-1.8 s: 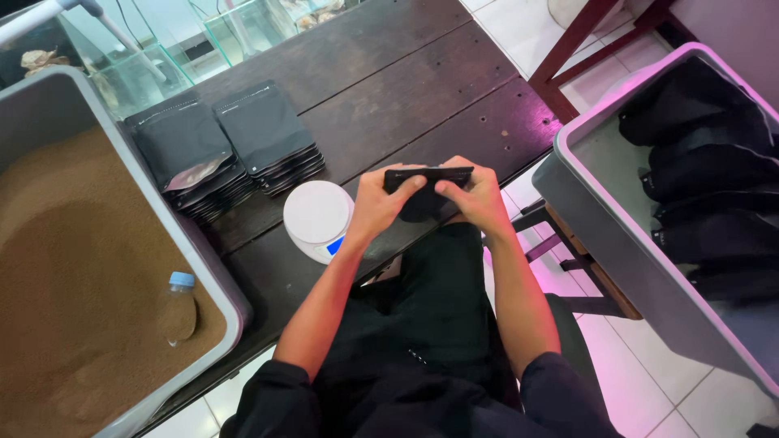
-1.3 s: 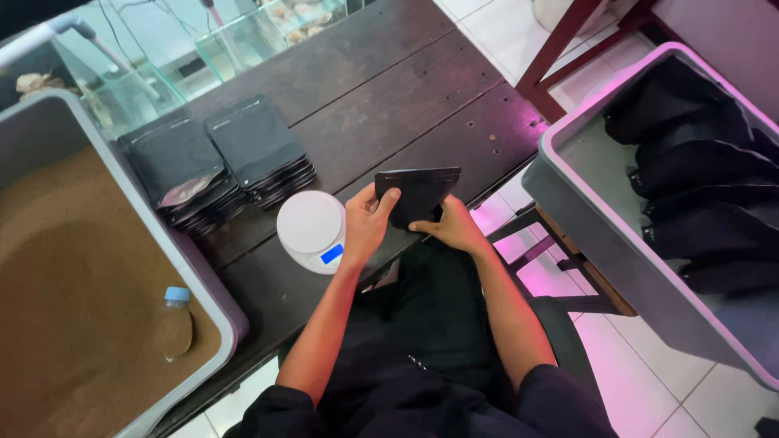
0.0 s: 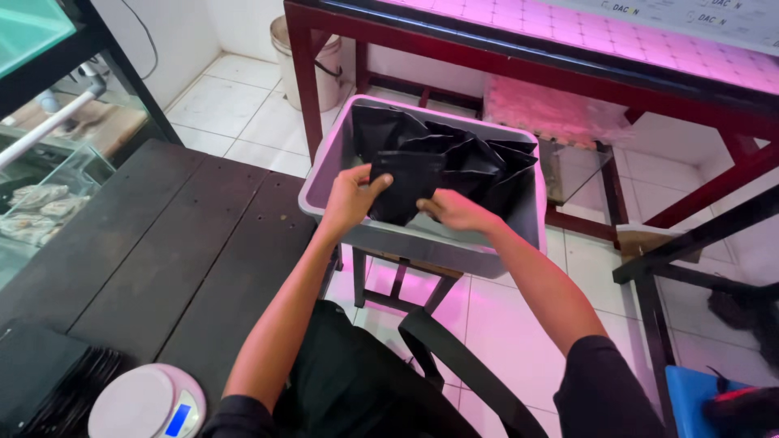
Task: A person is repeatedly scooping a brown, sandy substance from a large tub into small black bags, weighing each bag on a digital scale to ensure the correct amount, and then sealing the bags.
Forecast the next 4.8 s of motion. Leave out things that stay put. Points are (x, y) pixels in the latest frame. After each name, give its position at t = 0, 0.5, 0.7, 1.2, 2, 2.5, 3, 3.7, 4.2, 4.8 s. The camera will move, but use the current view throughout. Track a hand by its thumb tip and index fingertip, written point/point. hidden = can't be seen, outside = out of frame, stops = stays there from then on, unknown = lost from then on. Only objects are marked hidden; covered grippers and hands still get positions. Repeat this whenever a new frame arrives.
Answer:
sealed black pouch: (404, 186) (395, 211) (392, 211) (391, 167) (393, 157) (383, 154) (383, 154) hidden hidden hidden
black pouch with silver lining: (34, 371) (34, 371) (34, 371) (34, 371) (34, 371) (34, 371) (34, 371) (30, 364) (38, 368) (113, 341)
left hand: (408, 178)/(402, 171) (388, 205)/(387, 196) (387, 199)/(387, 190) (388, 150)/(382, 127) (393, 151)/(379, 103) (352, 164)/(338, 128) (171, 291)/(143, 273) outside outside outside
right hand: (411, 209)/(419, 220) (410, 259)/(420, 252) (392, 256)/(384, 246) (364, 208)/(357, 184) (358, 192)/(356, 177) (330, 198)/(327, 177) (188, 323)/(146, 303) (21, 433)/(1, 426) outside (75, 314)/(41, 284)

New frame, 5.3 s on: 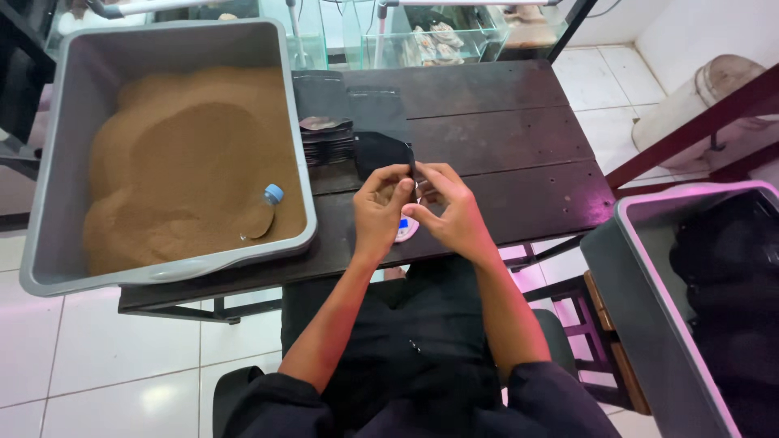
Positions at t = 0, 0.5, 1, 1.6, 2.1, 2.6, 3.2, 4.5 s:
black pouch with silver lining: (387, 161) (387, 174) (360, 170) (382, 180) (378, 171) (400, 166) (415, 169) (430, 172)
left hand: (412, 181)/(408, 166) (403, 188)/(400, 167) (405, 203)/(381, 164) (395, 210)/(374, 169) (426, 210)/(424, 167) (365, 181)/(327, 146) (364, 154)/(362, 151) (370, 168)/(368, 170)
right hand: (402, 216)/(413, 169) (405, 214)/(409, 177) (397, 204)/(397, 200) (431, 189)/(428, 200) (435, 223)/(415, 202) (440, 216)/(428, 179) (452, 211)/(440, 187) (477, 186)/(474, 180)

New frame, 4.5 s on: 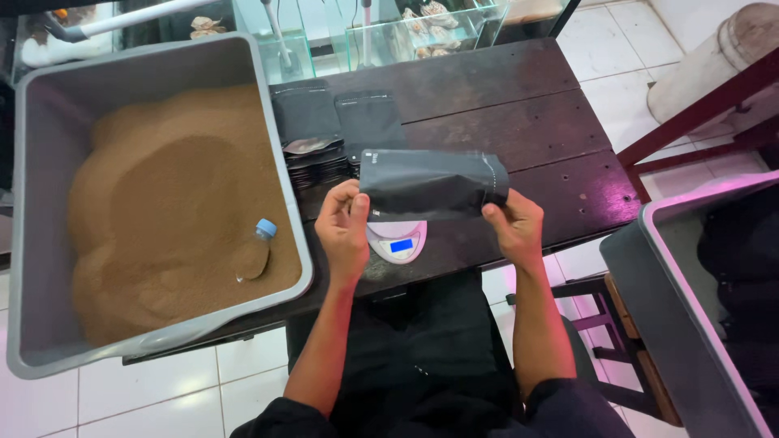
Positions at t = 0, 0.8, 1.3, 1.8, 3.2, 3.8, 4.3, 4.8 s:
black pouch with silver lining: (432, 183) (419, 198) (409, 190) (439, 193) (80, 252) (139, 233) (143, 232) (112, 232)
clear cut-bottle scoop with blue cap: (256, 252) (256, 252) (256, 252) (256, 252) (252, 252) (204, 133) (129, 169) (230, 219)
left hand: (365, 201)/(363, 202) (351, 194)/(355, 202) (343, 195)/(344, 196) (412, 224)/(371, 178) (145, 246)/outside (198, 253)/(86, 216) (195, 253)/(99, 219) (164, 247)/(70, 226)
right hand: (484, 206)/(481, 199) (475, 216)/(474, 231) (463, 200)/(456, 192) (471, 196)/(476, 195) (267, 255)/(263, 241) (239, 134)/(215, 106) (171, 167)/(141, 168) (241, 209)/(242, 212)

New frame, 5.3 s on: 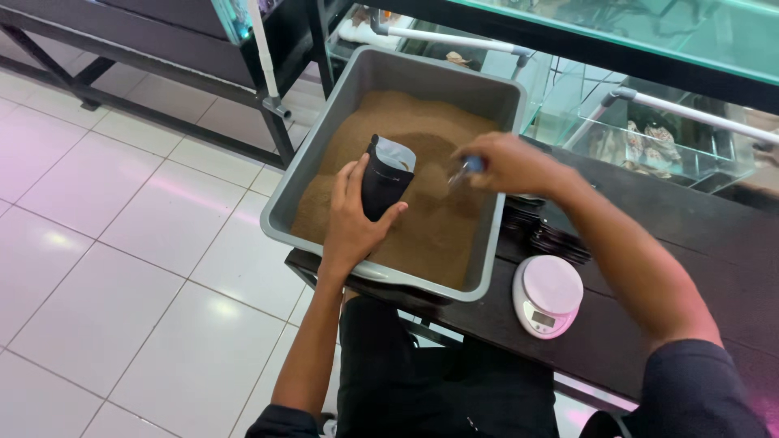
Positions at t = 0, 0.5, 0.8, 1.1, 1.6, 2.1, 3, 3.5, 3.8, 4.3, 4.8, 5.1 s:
clear cut-bottle scoop with blue cap: (453, 178) (426, 136) (447, 115) (424, 222) (452, 150) (423, 147) (442, 191) (422, 136) (433, 116) (419, 217) (458, 124) (426, 136)
left hand: (407, 211)/(367, 160) (416, 221)/(382, 165) (409, 215)/(373, 165) (410, 214)/(371, 163) (409, 214)/(373, 164) stops
right hand: (471, 189)/(459, 167) (468, 151)/(440, 127) (476, 134)/(457, 119) (433, 239)/(430, 224) (476, 165)/(466, 137) (464, 159)/(439, 140) (463, 204)/(450, 186) (458, 153)/(440, 124) (461, 127)/(445, 119) (438, 231)/(425, 214) (485, 147)/(476, 111) (465, 151)/(441, 130)

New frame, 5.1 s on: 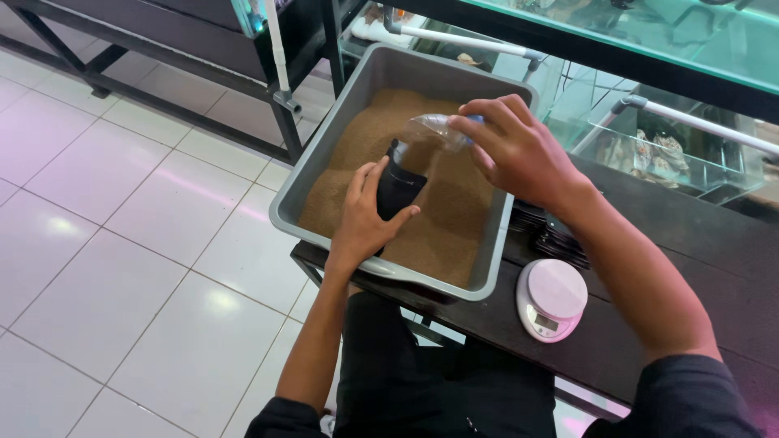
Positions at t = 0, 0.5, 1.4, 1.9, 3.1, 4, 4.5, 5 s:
clear cut-bottle scoop with blue cap: (438, 134) (441, 223) (436, 133) (464, 145) (435, 140) (465, 171) (431, 143) (429, 229)
right hand: (476, 150)/(454, 128) (443, 238)/(449, 235) (471, 149)/(459, 119) (485, 157)/(471, 141) (466, 152)/(451, 138) (484, 184)/(473, 160) (469, 157)/(452, 136) (446, 237)/(446, 232)

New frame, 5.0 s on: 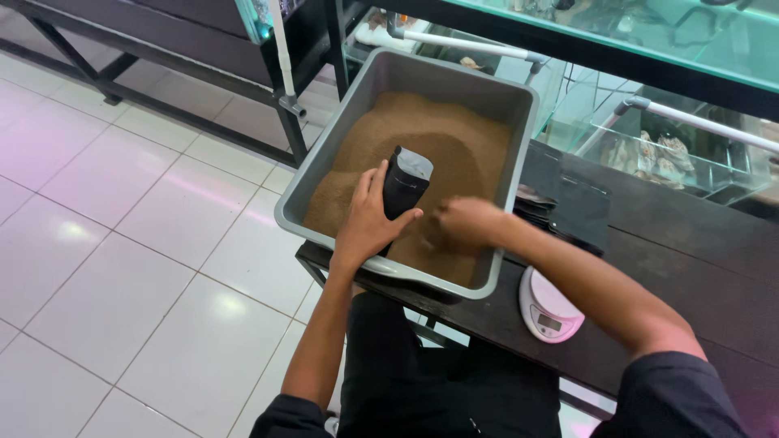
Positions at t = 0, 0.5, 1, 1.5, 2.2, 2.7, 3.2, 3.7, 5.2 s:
clear cut-bottle scoop with blue cap: (432, 231) (463, 178) (437, 142) (439, 224) (467, 145) (442, 139) (430, 242) (473, 149) (445, 231)
right hand: (449, 239)/(449, 235) (483, 198)/(472, 169) (472, 160)/(455, 136) (447, 240)/(449, 235) (491, 160)/(483, 133) (474, 158)/(454, 138) (450, 253)/(437, 240) (495, 167)/(486, 137) (421, 183)/(431, 175)

